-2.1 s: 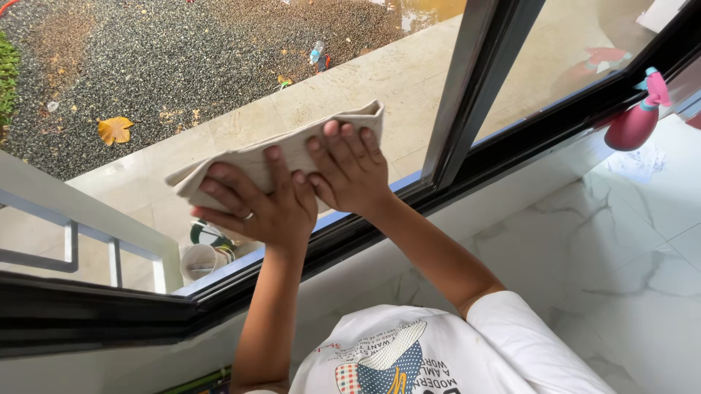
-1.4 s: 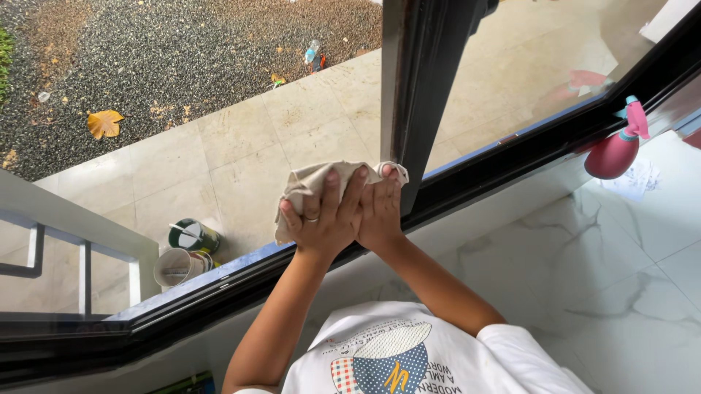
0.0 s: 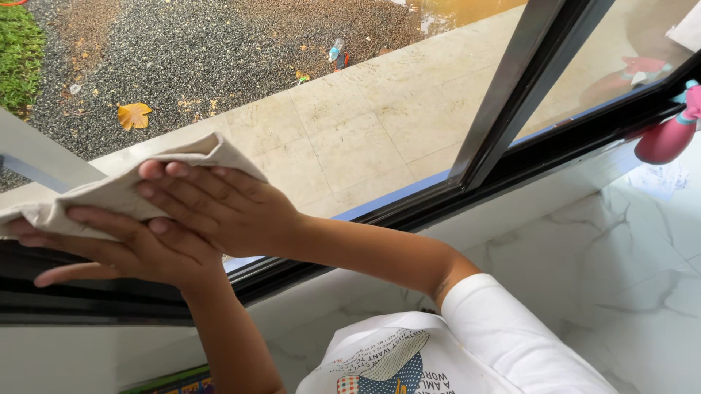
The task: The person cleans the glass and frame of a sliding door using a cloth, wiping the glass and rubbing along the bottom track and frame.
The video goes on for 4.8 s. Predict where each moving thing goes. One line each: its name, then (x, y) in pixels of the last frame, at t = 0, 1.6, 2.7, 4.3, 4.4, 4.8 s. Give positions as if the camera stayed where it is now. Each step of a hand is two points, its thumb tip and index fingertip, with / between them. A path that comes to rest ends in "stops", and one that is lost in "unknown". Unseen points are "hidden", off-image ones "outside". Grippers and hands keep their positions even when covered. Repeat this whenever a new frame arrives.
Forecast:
beige cleaning cloth: (126, 195) (463, 13) (470, 153) (366, 48) (294, 54) (92, 189)
left hand: (154, 176)/(68, 219) (524, 57)/outside (497, 174)/(515, 143) (218, 18)/outside (291, 6)/outside (64, 226)/outside
right hand: (170, 236)/(147, 194) (467, 100)/(502, 108) (452, 184)/(484, 153) (334, 137)/(366, 74) (289, 148)/(302, 87) (196, 223)/(127, 207)

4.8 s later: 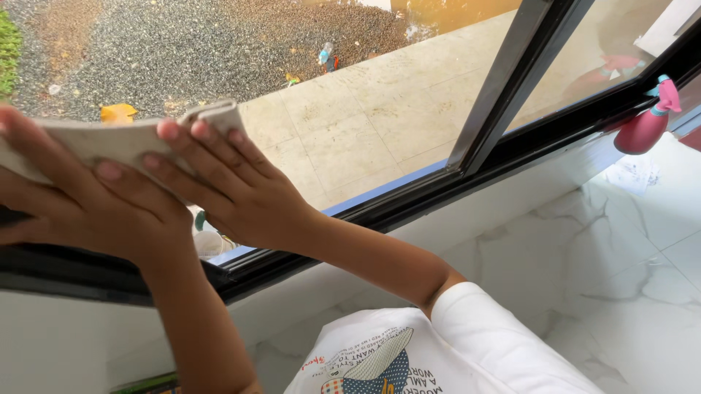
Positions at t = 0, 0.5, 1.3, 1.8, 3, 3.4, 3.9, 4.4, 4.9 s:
beige cleaning cloth: (126, 144) (253, 244) (282, 262) (337, 267) (313, 327) (359, 304) (339, 303) (333, 302) (313, 259)
left hand: (104, 174)/(15, 122) (268, 255)/(230, 243) (272, 269)/(275, 274) (300, 286)/(297, 283) (270, 312)/(301, 309) (273, 319)/(322, 301) (285, 315)/(305, 295) (295, 304)/(306, 298) (273, 268)/(281, 262)
right hand: (219, 187)/(156, 166) (284, 263)/(278, 248) (322, 263)/(326, 262) (343, 267)/(344, 243) (375, 278)/(341, 299) (401, 249)/(358, 271) (376, 269)/(352, 278) (366, 284)/(352, 284) (345, 237)/(342, 240)

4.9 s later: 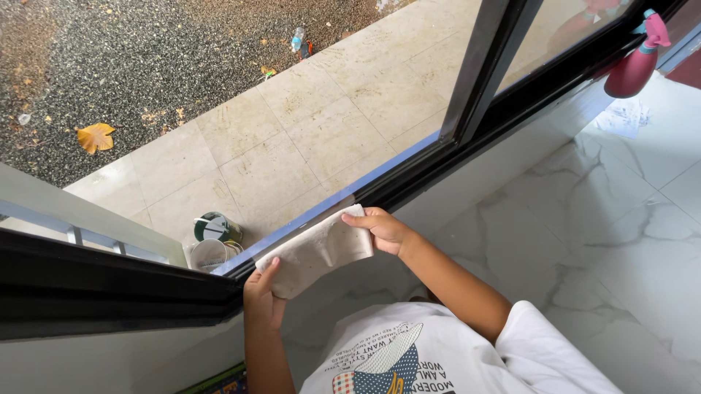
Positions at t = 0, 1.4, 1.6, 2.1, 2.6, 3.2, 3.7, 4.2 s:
beige cleaning cloth: (315, 251) (390, 200) (406, 188) (415, 183) (387, 197) (302, 251) (284, 260) (314, 229)
left hand: (277, 266)/(284, 259) (363, 222)/(364, 219) (382, 211)/(381, 210) (388, 201)/(391, 202) (356, 218)/(360, 221) (265, 275)/(265, 272) (243, 284)/(241, 279) (269, 258)/(271, 252)
right hand: (345, 224)/(342, 227) (421, 170)/(430, 181) (438, 161)/(446, 171) (443, 157)/(457, 167) (418, 172)/(435, 181) (334, 226)/(354, 236) (315, 234)/(343, 239) (355, 201)/(372, 214)

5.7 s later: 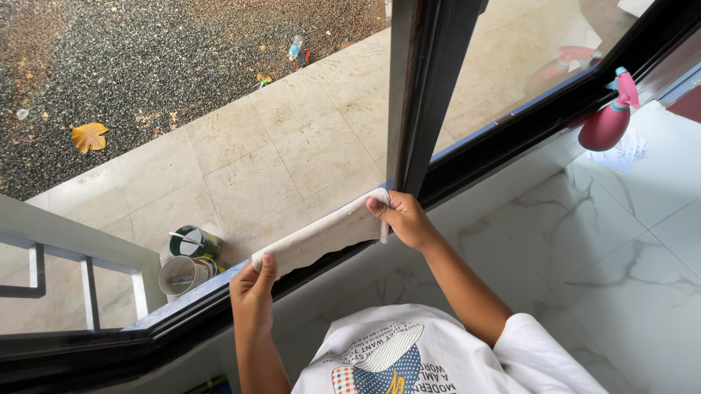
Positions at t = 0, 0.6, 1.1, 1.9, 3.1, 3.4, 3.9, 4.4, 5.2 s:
beige cleaning cloth: (320, 234) (193, 299) (169, 315) (292, 227) (286, 218) (287, 217) (295, 219) (315, 198) (276, 209)
left hand: (268, 263)/(278, 277) (125, 329)/(147, 318) (101, 342)/(124, 332) (225, 259)/(237, 279) (217, 252)/(224, 286) (229, 245)/(228, 258) (231, 236)/(238, 256) (326, 231)/(301, 214) (313, 231)/(307, 198)
right hand: (369, 207)/(388, 224) (230, 279)/(252, 291) (207, 294)/(233, 303) (350, 189)/(372, 213) (338, 190)/(384, 199) (343, 187)/(377, 191) (357, 187)/(381, 185) (368, 164)/(402, 160) (297, 242)/(294, 206)

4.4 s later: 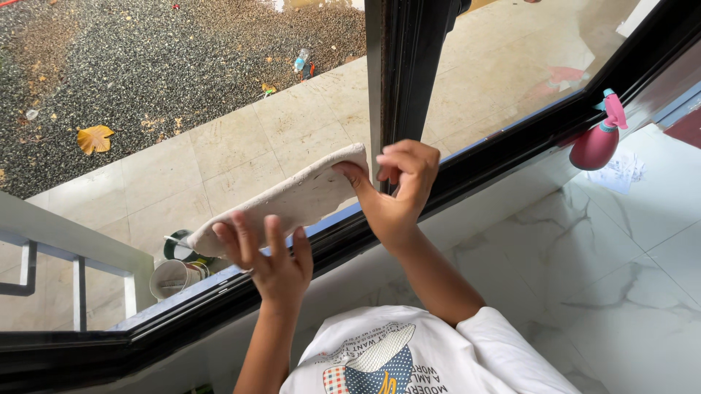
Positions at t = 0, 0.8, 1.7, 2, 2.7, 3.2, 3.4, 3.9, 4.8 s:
beige cleaning cloth: (287, 201) (252, 212) (63, 298) (4, 289) (162, 173) (319, 151) (318, 153) (208, 51) outside
left hand: (301, 236)/(274, 217) (290, 236)/(284, 202) (132, 281)/(44, 317) (52, 298)/outside (240, 195)/(199, 163) (347, 177)/(350, 143) (347, 176)/(352, 139) (280, 102)/(268, 6) outside
right hand: (339, 170)/(371, 167) (273, 246)/(268, 209) (84, 335)/(53, 313) (30, 332)/outside (210, 217)/(215, 143) (335, 192)/(362, 130) (334, 189)/(359, 129) (250, 125)/(291, 3) outside

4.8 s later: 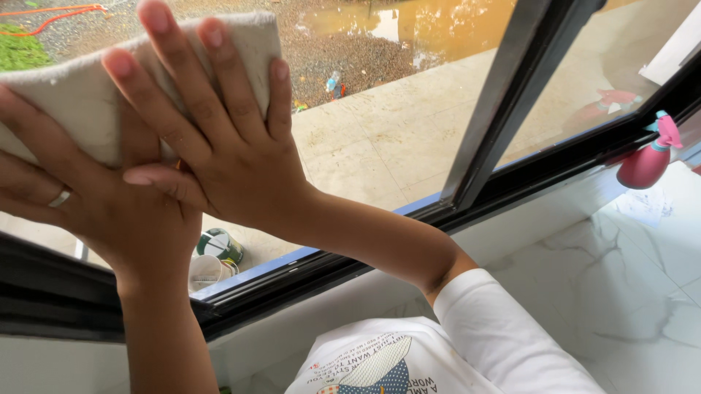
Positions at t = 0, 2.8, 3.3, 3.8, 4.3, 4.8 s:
beige cleaning cloth: (121, 98) hidden (106, 172) (266, 289) (286, 311) (331, 327)

